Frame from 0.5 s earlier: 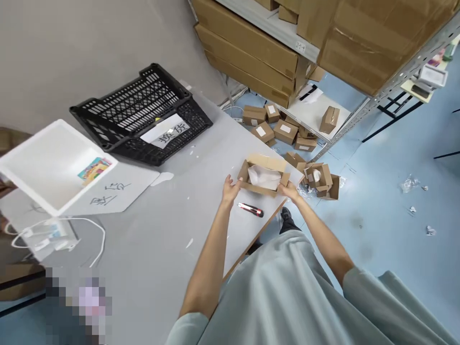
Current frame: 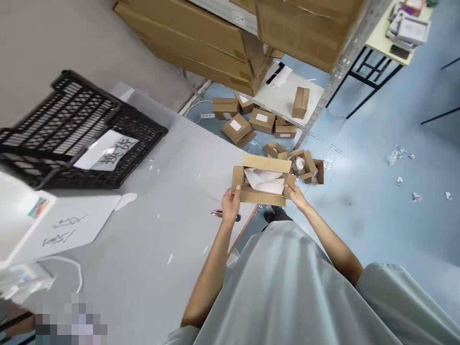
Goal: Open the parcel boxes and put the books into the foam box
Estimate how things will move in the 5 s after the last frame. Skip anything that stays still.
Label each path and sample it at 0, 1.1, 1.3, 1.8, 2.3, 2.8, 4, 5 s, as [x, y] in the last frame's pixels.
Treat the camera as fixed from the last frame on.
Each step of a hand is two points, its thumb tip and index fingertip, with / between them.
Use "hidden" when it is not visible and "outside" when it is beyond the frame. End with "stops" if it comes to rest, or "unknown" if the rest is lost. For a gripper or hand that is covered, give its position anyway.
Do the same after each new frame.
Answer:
open cardboard box with white packing paper: [263, 180] [330, 148] [331, 138] [329, 138] [327, 137] hidden hidden hidden
left hand: [238, 186]/[240, 191] [314, 151]/[311, 151] [317, 154]/[315, 153] [313, 151]/[313, 150] [314, 166]/[313, 172] [260, 257]/[264, 241] outside outside
right hand: [284, 184]/[282, 185] [336, 159]/[334, 159] [334, 150]/[332, 150] unknown

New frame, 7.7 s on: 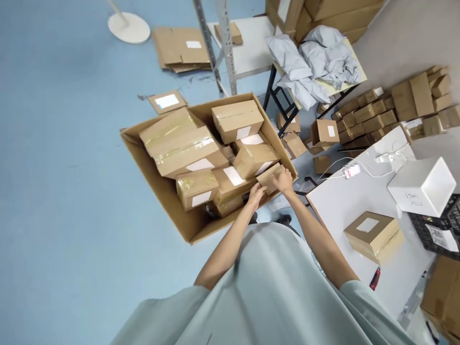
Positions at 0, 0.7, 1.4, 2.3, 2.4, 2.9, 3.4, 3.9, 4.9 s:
small cardboard parcel with yellow tape: [270, 178] [370, 213] [369, 224] stops
small cardboard parcel with yellow tape: [196, 189] [196, 189] [196, 189] [202, 187] [201, 189] [270, 189] [358, 215] stops
left hand: [269, 185]/[268, 182] [341, 210]/[342, 212] [350, 225]/[350, 224] [197, 195]/[191, 197] [198, 195]/[189, 195] [284, 210]/[269, 194] [347, 220]/[355, 213] [329, 211]/[334, 203] [181, 175]/[170, 171]
right hand: [275, 175]/[282, 165] [359, 228]/[367, 217] [351, 236]/[352, 226] [222, 184]/[221, 182] [213, 184]/[212, 182] [285, 204]/[287, 202] [343, 225]/[341, 227] [338, 217]/[334, 216] [225, 167]/[232, 153]

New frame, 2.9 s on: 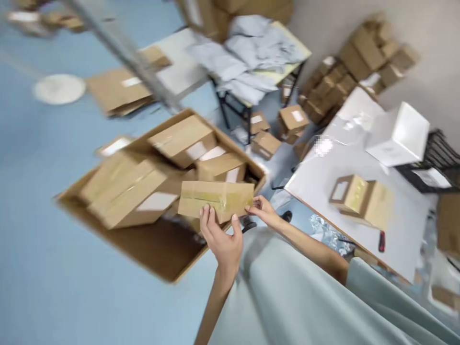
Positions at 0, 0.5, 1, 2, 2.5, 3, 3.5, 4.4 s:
small cardboard parcel with yellow tape: [216, 200] [339, 187] [340, 183] stops
long taped cardboard parcel: [137, 195] [137, 195] [137, 195] [126, 197] [369, 182] [424, 234] [395, 221] [395, 221]
left hand: [235, 216]/[214, 206] [329, 196]/[335, 187] [308, 194]/[311, 184] [113, 222]/[106, 221] [356, 179]/[348, 166] [410, 212]/[410, 211] [387, 203]/[393, 198] [200, 192]/[189, 187]
right hand: [243, 208]/[251, 204] [328, 202]/[327, 204] [318, 197]/[315, 197] [160, 196]/[172, 177] [372, 229]/[370, 217] [417, 252]/[410, 252] [385, 231]/[376, 229] [228, 166]/[232, 166]

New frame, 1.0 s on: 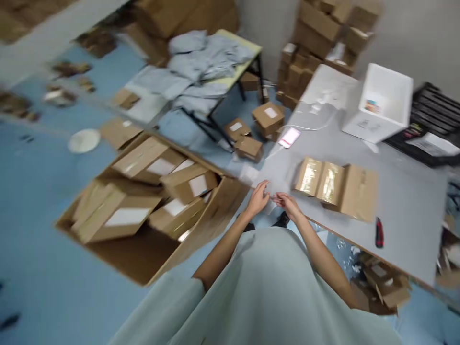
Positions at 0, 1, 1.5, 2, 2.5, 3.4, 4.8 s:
long taped cardboard parcel: [115, 213] [77, 224] [293, 169] [420, 220] [382, 208] stops
taped cardboard parcel with white labels: [190, 182] [190, 182] [190, 182] [190, 182] [190, 182] [186, 185] [324, 195]
left hand: [268, 192]/[270, 181] [54, 249]/[60, 247] [260, 171]/[261, 156] [399, 194]/[400, 192] [365, 187]/[373, 180] [155, 208]/[150, 205] [310, 214]/[312, 193]
right hand: [277, 194]/[276, 194] [89, 220]/[113, 200] [294, 227]/[309, 211] [403, 246]/[403, 246] [363, 223]/[356, 220] [181, 178]/[189, 178] [338, 226]/[342, 207]

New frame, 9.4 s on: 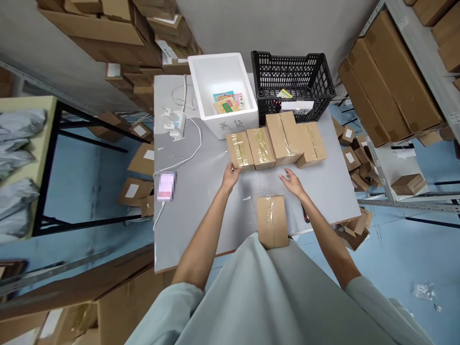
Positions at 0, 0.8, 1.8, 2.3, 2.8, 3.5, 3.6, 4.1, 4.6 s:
taped cardboard parcel with white labels: [272, 221] hidden [250, 208] [252, 205] [260, 213] [259, 207] [259, 207] [255, 213] [254, 210]
left hand: [241, 166]/[238, 163] [236, 209]/[231, 199] [239, 220]/[234, 215] [248, 224]/[234, 211] [237, 217]/[236, 213] [246, 233]/[238, 219] [247, 230]/[241, 215] [232, 218]/[234, 219] [233, 212]/[234, 214]

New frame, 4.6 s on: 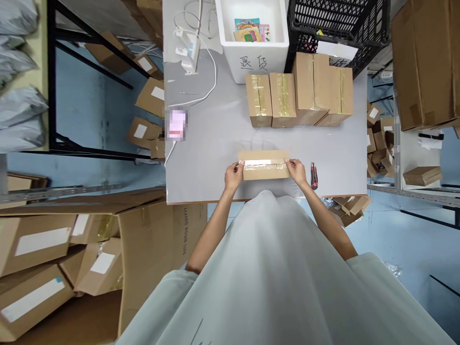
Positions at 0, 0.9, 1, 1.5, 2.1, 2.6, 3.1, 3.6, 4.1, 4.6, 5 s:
taped cardboard parcel with white labels: [264, 165] [266, 167] [267, 169] [265, 168] [265, 167] [266, 168] [285, 162] [282, 164] [279, 165] [272, 166] [270, 168]
left hand: [242, 161]/[243, 165] [247, 181]/[246, 176] [245, 180]/[244, 174] [243, 176]/[244, 173] [245, 179]/[239, 169] [244, 168]/[243, 168] [265, 165]/[265, 163] [266, 170]/[263, 163] [258, 168]/[259, 166] [262, 175]/[258, 160] [259, 165]/[253, 157]
right hand: [284, 158]/[285, 164] [287, 174]/[285, 171] [289, 170]/[287, 170] [286, 170]/[285, 168] [286, 173]/[286, 169] [287, 161]/[286, 166] [312, 159]/[310, 158] [303, 163]/[293, 160] [299, 161]/[290, 158] [285, 177]/[287, 174] [281, 168]/[285, 164]

